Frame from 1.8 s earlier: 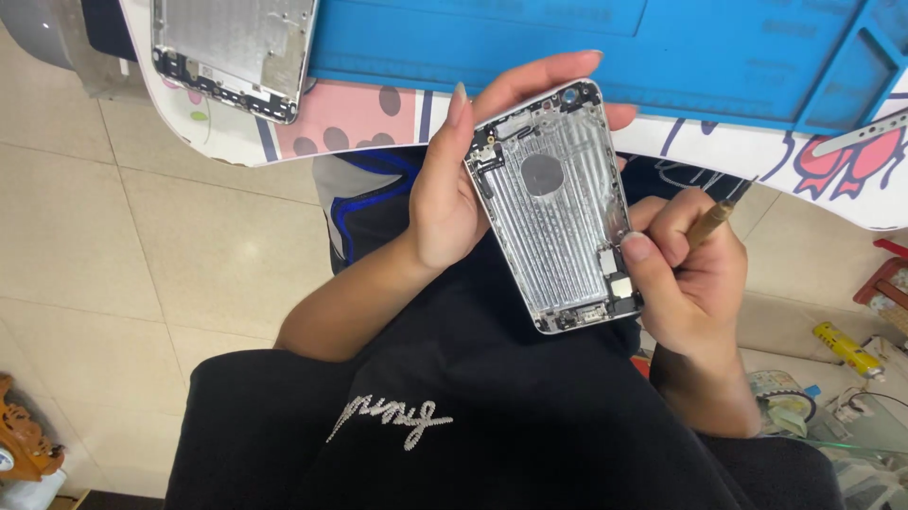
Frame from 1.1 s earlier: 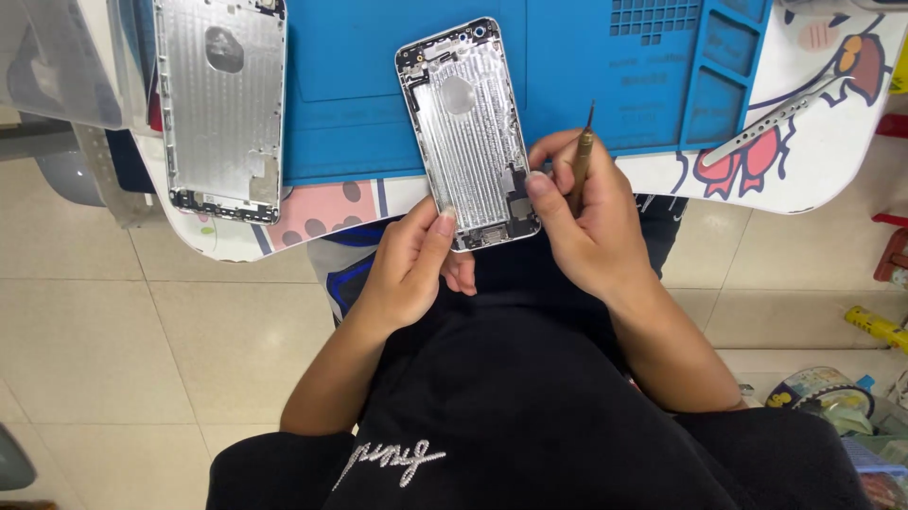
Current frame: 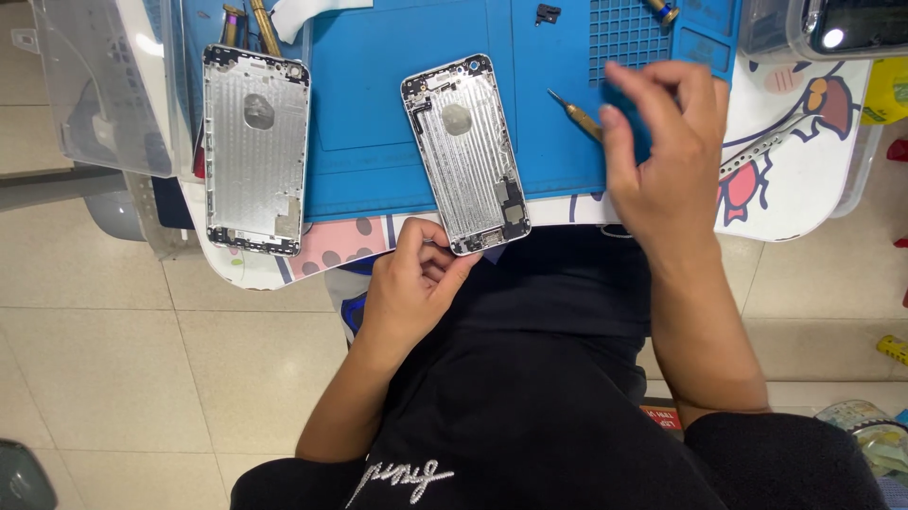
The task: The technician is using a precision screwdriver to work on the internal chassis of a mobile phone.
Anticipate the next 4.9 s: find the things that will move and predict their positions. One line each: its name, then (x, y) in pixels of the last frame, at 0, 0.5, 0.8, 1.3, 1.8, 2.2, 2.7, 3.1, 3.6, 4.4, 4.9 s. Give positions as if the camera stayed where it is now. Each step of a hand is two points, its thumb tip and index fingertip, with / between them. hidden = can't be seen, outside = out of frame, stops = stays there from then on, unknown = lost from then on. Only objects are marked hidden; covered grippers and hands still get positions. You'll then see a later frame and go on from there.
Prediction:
gold screwdriver with blue band: (658, 7) outside outside outside outside (552, 32) (530, 113) (531, 119) (540, 115) (535, 122) (559, 100)
tiny screw: hidden hidden hidden hidden hidden (449, 46) (440, 162) (445, 166) (451, 165) (447, 169) (466, 152)
left hand: (473, 254)/(442, 242) (477, 271)/(440, 254) (449, 234)/(414, 214) (436, 144)/(414, 130) (436, 143)/(417, 129) (436, 146)/(404, 130) (461, 169)/(428, 136) (463, 170)/(440, 155) (464, 173)/(445, 161) (464, 173)/(444, 162) (448, 197)/(427, 170)
right hand: (607, 118)/(611, 80) outside outside/(653, 0) outside outside (554, 23)/(544, 11) (518, 112)/(511, 101) (524, 114)/(517, 109) (528, 114)/(522, 106) (524, 122)/(518, 112) (548, 114)/(543, 99)

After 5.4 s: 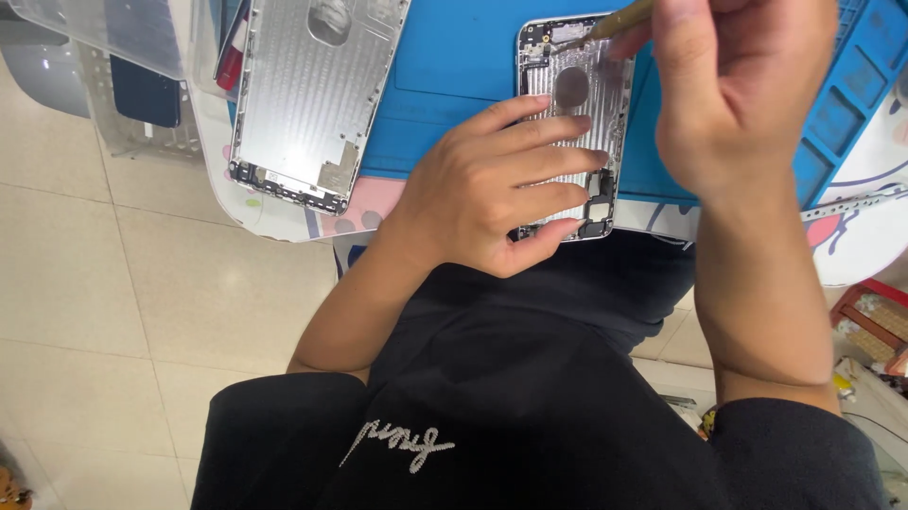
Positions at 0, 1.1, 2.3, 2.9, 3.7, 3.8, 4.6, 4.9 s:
gold screwdriver with blue band: (620, 21) (564, 39) (642, 28) (681, 78) (668, 78) (669, 80) stops
tiny screw: (550, 52) hidden hidden (566, 130) (557, 134) (553, 132) (566, 132) (566, 132)
left hand: (571, 220)/(575, 200) (555, 208)/(568, 190) (565, 209)/(568, 194) (571, 150)/(557, 128) (566, 145)/(548, 138) (567, 149)/(546, 135) (570, 144)/(560, 133) (572, 148)/(561, 135)
right hand: (686, 38)/(675, 28) (611, 27)/(604, 15) (633, 58)/(649, 40) (690, 63)/(669, 77) (666, 73)/(654, 76) (668, 73)/(656, 76) (674, 68)/(664, 75) (677, 70)/(663, 76)

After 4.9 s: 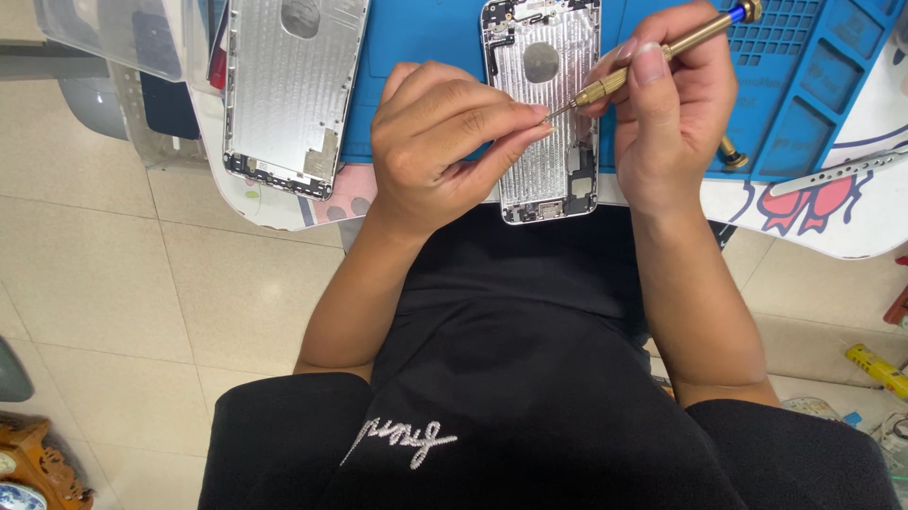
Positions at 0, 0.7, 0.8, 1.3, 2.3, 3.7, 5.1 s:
gold screwdriver with blue band: (653, 61) (653, 65) (652, 67) (645, 67) (543, 23) hidden hidden
left hand: (550, 132)/(537, 119) (548, 133)/(530, 127) (548, 131)/(526, 126) (544, 128)/(519, 121) (549, 190)/(533, 178) (540, 189)/(529, 175) (537, 199)/(527, 187)
right hand: (651, 50)/(641, 58) (652, 53)/(643, 59) (651, 55)/(641, 62) (644, 64)/(638, 60) (587, 7)/(577, 11) (548, 36)/(558, 33) (523, 15)/(532, 8)

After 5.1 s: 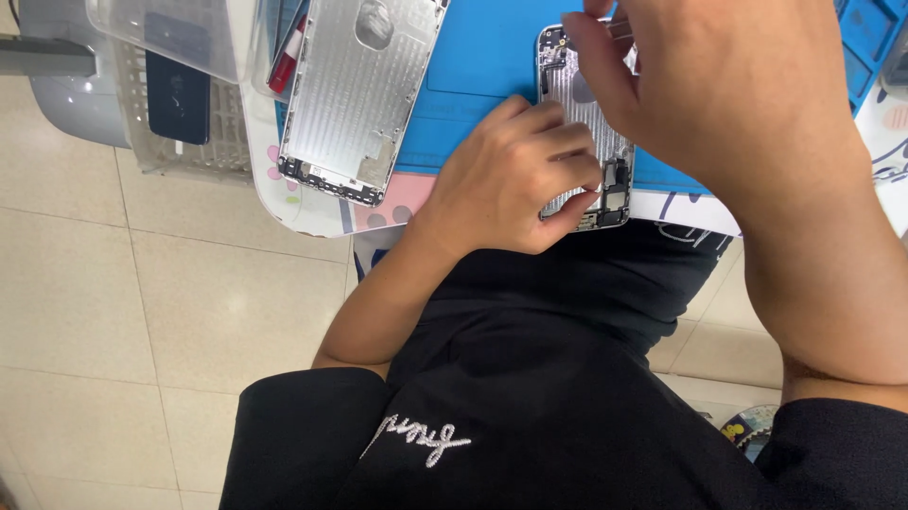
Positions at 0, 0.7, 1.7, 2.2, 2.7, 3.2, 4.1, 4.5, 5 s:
gold screwdriver with black band: (742, 133) (742, 133) (742, 133) (742, 133) (742, 133) (752, 96) (772, 63) (722, 54) (705, 56)
dark metal tweezers: (616, 28) (591, 50) (632, 33) hidden hidden hidden hidden hidden hidden
left hand: (585, 201)/(577, 189) (585, 200)/(576, 188) (589, 199)/(579, 190) (587, 197)/(579, 190) (601, 196)/(590, 193) (603, 188)/(594, 181) (606, 160)/(610, 140) (587, 119)/(578, 56) (580, 117)/(576, 62)
right hand: (602, 19)/(616, 12) (581, 66)/(644, 53) (657, 24)/(675, 19) (810, 98)/(810, 55) (765, 137)/(795, 91) (742, 144)/(762, 141) (757, 92)/(761, 78) (728, 84)/(734, 65) (718, 84)/(717, 72)

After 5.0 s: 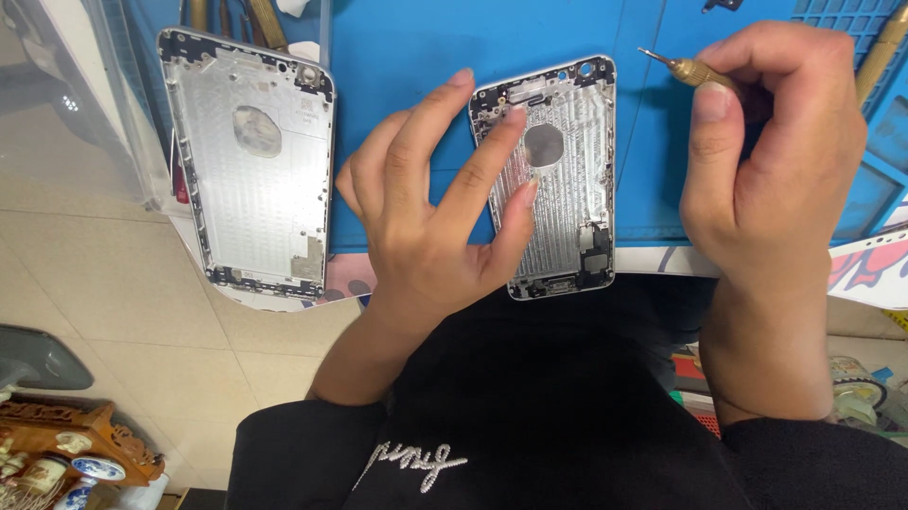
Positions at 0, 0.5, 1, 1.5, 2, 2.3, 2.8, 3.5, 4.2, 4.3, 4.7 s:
gold screwdriver with black band: (707, 79) (676, 99) (647, 116) (660, 156) (780, 37) (794, 52) (740, 146) (615, 161) (494, 121) (492, 129) (867, 10)
small black bracket: (722, 3) (722, 3) (722, 3) (718, 3) (714, 4) (707, 33) (654, 113) (541, 132) (468, 100) (455, 122) (467, 85)
left hand: (525, 179)/(508, 115) (525, 178)/(495, 136) (518, 169)/(460, 107) (467, 172)/(464, 122) (485, 185)/(434, 135) (481, 203)/(444, 159) (463, 280)/(444, 232) (392, 337)/(395, 248) (434, 259)/(416, 217) (447, 245)/(423, 201) (474, 212)/(468, 171)
right hand: (729, 112)/(730, 95) (683, 112)/(705, 92) (663, 123)/(667, 93) (667, 143)/(667, 131) (761, 48)/(788, 55) (750, 46)/(783, 55) (666, 121)/(701, 126) (571, 157)/(580, 156) (492, 132)/(492, 129) (491, 135)/(486, 131) (810, 50)/(888, 6)

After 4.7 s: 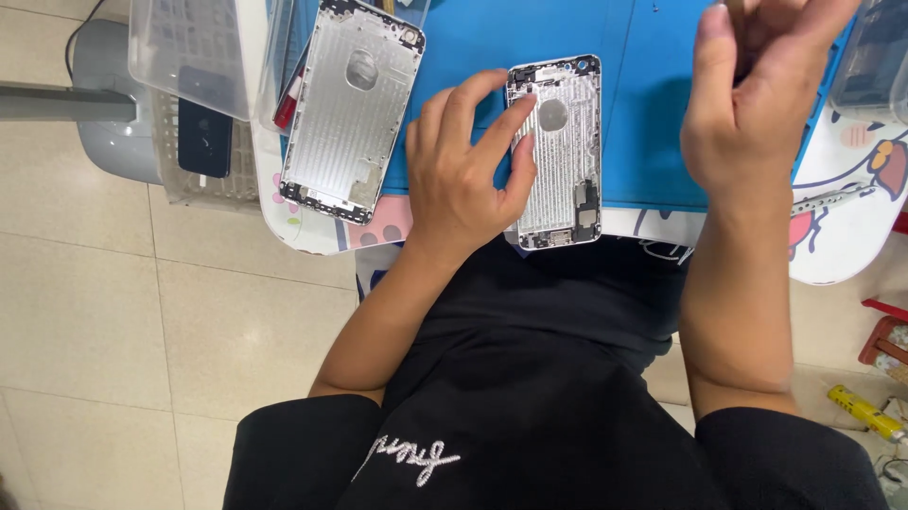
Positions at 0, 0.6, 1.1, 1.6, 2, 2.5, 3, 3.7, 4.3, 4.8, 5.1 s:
gold screwdriver with black band: (738, 21) (697, 35) (759, 25) (733, 41) (721, 46) (762, 36) (758, 26) (655, 103) (639, 107) stops
left hand: (525, 141)/(530, 99) (539, 128)/(537, 72) (544, 124)/(540, 69) (540, 118)/(541, 73) (539, 119)/(538, 74) (540, 118)/(539, 72) (538, 120)/(539, 74) (556, 133)/(538, 91) (549, 142)/(542, 130) stops
right hand: (716, 45)/(746, 15) (683, 44)/(690, 54) (705, 38)/outside (732, 7)/(706, 2) (718, 25)/(694, 12) (750, 7)/(713, 14) (759, 13)/(717, 15) (637, 100)/(638, 87) (614, 114)/(611, 109) (625, 110)/(621, 99) (614, 112)/(611, 106)

